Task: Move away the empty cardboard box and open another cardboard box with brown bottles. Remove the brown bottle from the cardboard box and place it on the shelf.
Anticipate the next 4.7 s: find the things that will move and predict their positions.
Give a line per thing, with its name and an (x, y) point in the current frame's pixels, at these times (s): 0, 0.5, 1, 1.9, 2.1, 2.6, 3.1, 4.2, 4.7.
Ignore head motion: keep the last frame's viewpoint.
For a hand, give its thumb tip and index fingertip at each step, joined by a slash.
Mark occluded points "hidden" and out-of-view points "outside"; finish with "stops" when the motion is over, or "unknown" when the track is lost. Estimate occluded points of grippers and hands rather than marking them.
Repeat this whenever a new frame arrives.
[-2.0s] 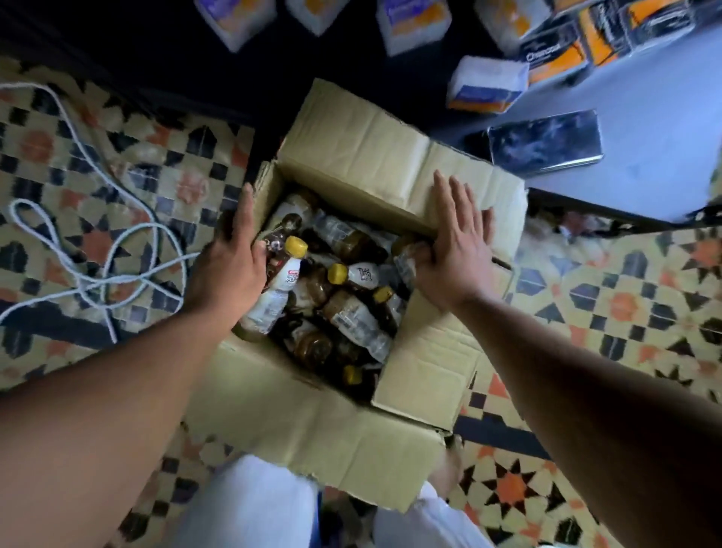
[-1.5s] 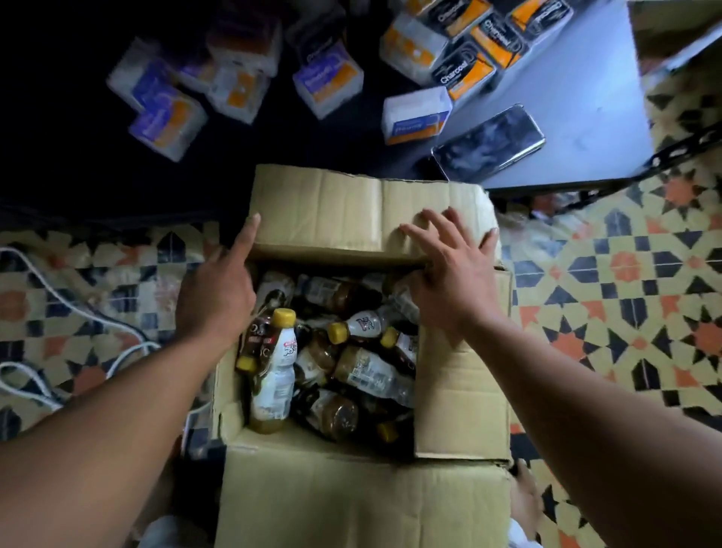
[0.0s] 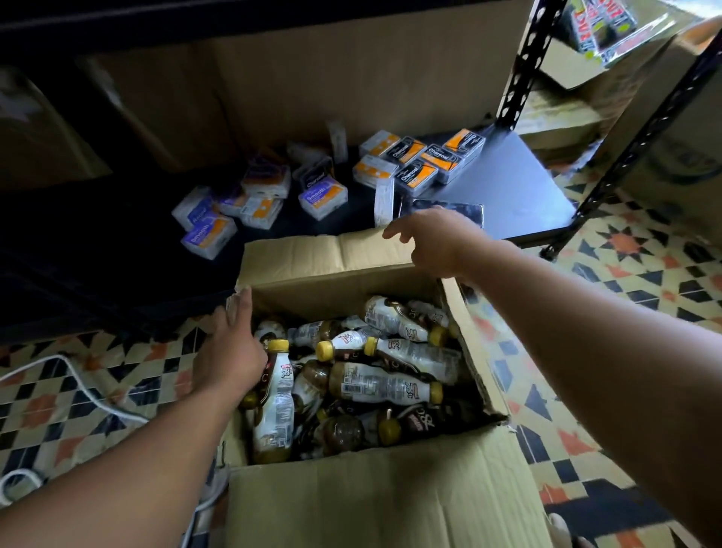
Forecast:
open cardboard box: (363, 379) (368, 372) (369, 373) (358, 352) (318, 216) stops
brown bottle with yellow cap: (274, 407) (274, 407) (274, 407) (274, 407) (269, 383) (265, 380) (238, 301) hidden hidden
brown bottle with yellow cap: (399, 320) (399, 320) (399, 320) (399, 320) (387, 301) (394, 303) (385, 286) outside outside
left hand: (253, 334)/(241, 284) (271, 323)/(242, 284) (258, 320)/(221, 286) (281, 284)/(264, 276) (311, 330)/(290, 313) (301, 325)/(287, 324) (286, 246)/(274, 241) outside outside
right hand: (423, 244)/(383, 228) (463, 261)/(465, 210) (423, 291)/(447, 253) (397, 285)/(412, 276) (397, 315)/(406, 284) (415, 306)/(423, 303) (406, 239)/(415, 210) outside outside

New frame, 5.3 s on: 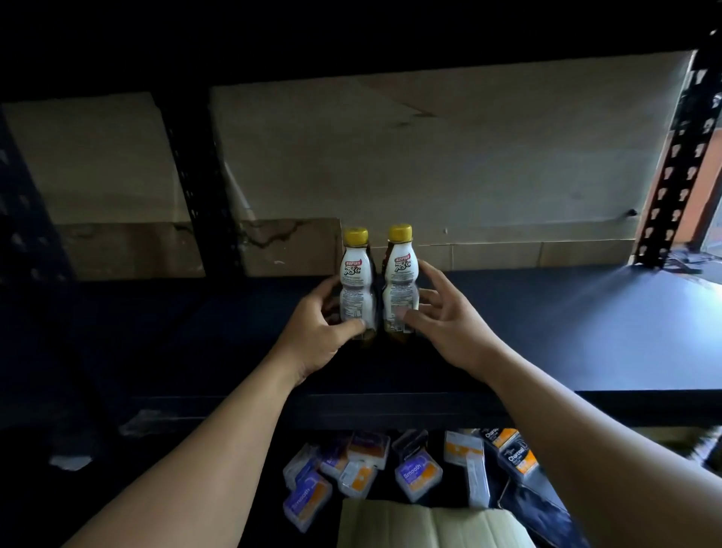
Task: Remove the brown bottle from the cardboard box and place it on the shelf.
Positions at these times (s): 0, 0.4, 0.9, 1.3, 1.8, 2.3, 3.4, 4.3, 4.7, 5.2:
brown bottle with yellow cap: (358, 287) (357, 288) (354, 286) (354, 286) (354, 285) (282, 268) (253, 241) stops
brown bottle with yellow cap: (400, 284) (400, 283) (402, 282) (402, 282) (398, 282) (319, 265) (284, 238) stops
left hand: (365, 324)/(361, 284) (374, 326)/(355, 279) (379, 320)/(332, 243) (374, 322)/(325, 244) (375, 321)/(341, 248) (305, 298)/(269, 234) (266, 267)/(240, 222) (264, 266)/(239, 221) (269, 266)/(239, 222) (266, 287)/(224, 234)
right hand: (399, 316)/(409, 262) (394, 311)/(414, 257) (396, 319)/(422, 241) (394, 322)/(427, 242) (392, 321)/(415, 244) (316, 295)/(330, 230) (279, 268)/(296, 216) (280, 270)/(293, 217) (279, 269)/(299, 216) (287, 287)/(327, 234)

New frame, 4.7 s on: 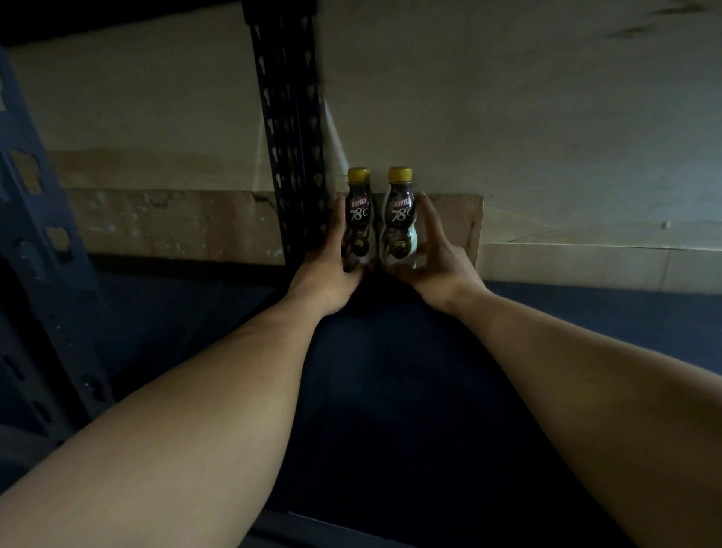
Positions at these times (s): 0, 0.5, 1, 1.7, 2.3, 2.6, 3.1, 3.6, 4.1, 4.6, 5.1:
brown bottle with yellow cap: hidden hidden outside outside outside outside outside hidden hidden (718, 370) (624, 312)
left hand: (371, 259)/(339, 191) (367, 289)/(317, 206) (507, 500)/(479, 491) outside outside outside outside unknown
right hand: (388, 264)/(424, 188) (400, 292)/(459, 218) (608, 535)/(595, 490) unknown

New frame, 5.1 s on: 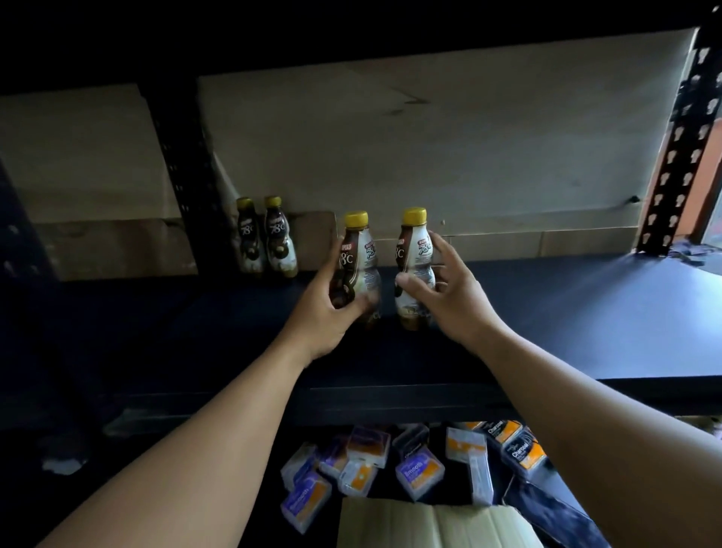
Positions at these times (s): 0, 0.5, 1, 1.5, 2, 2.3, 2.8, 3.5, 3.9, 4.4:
brown bottle with yellow cap: (360, 270) (362, 272) (359, 270) (359, 270) (361, 268) (363, 269) (362, 267) (358, 260) (349, 245) (359, 230)
brown bottle with yellow cap: (414, 269) (411, 270) (401, 267) (403, 265) (402, 265) (401, 266) (401, 264) (394, 258) (381, 243) (388, 228)
left hand: (381, 296)/(349, 236) (377, 304)/(336, 238) (374, 302)/(340, 235) (374, 304)/(337, 233) (374, 308)/(333, 236) (377, 305)/(334, 234) (377, 307)/(341, 231) (373, 300)/(336, 220) (363, 279)/(333, 213) (370, 259)/(344, 203)
right hand: (397, 277)/(421, 229) (394, 295)/(423, 228) (388, 305)/(423, 224) (394, 303)/(422, 225) (395, 305)/(422, 226) (395, 305)/(425, 227) (392, 306)/(418, 225) (386, 297)/(406, 220) (374, 276)/(393, 211) (381, 256)/(398, 200)

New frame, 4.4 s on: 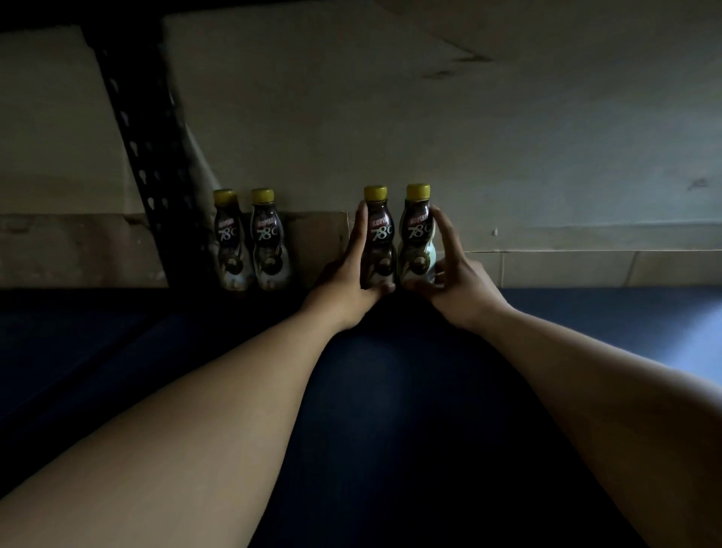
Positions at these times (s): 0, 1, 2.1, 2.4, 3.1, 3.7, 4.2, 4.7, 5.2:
left hand: (394, 282)/(360, 202) (388, 286)/(362, 208) (381, 318)/(326, 240) (388, 406)/(364, 365) outside outside outside outside outside
right hand: (409, 278)/(439, 201) (409, 280)/(439, 208) (428, 310)/(466, 247) (482, 409)/(489, 395) outside outside outside outside outside

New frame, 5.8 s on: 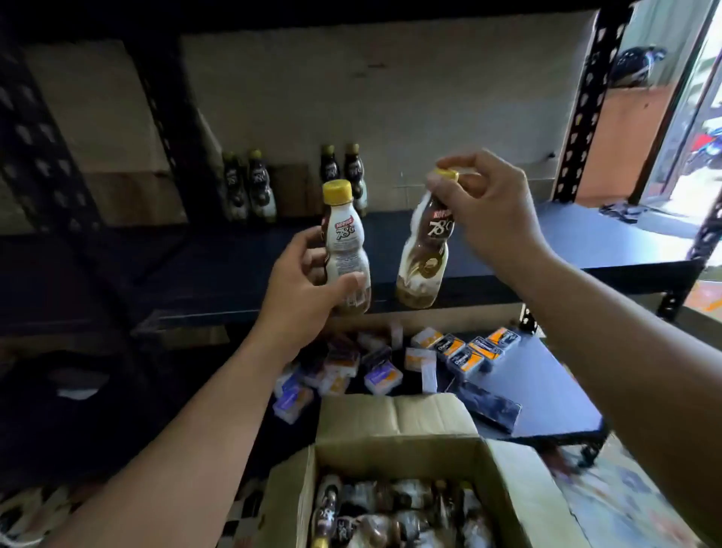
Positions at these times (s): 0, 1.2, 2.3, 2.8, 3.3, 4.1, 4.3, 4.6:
brown bottle with yellow cap: (345, 249) (349, 208) (347, 208) (349, 208) (355, 202) (392, 191) (404, 184) (415, 175)
brown bottle with yellow cap: (428, 243) (395, 209) (397, 208) (396, 208) (390, 207) (420, 193) (430, 186) (439, 179)
left hand: (360, 280)/(337, 235) (362, 235)/(347, 206) (362, 239)/(323, 192) (364, 239)/(323, 196) (373, 240)/(332, 179) (397, 223)/(378, 167) (409, 213)/(391, 164) (420, 201)/(401, 156)
right hand: (428, 179)/(436, 170) (388, 219)/(407, 171) (395, 236)/(416, 173) (395, 237)/(415, 175) (384, 239)/(408, 175) (413, 223)/(431, 162) (422, 215)/(441, 159) (432, 204)/(451, 154)

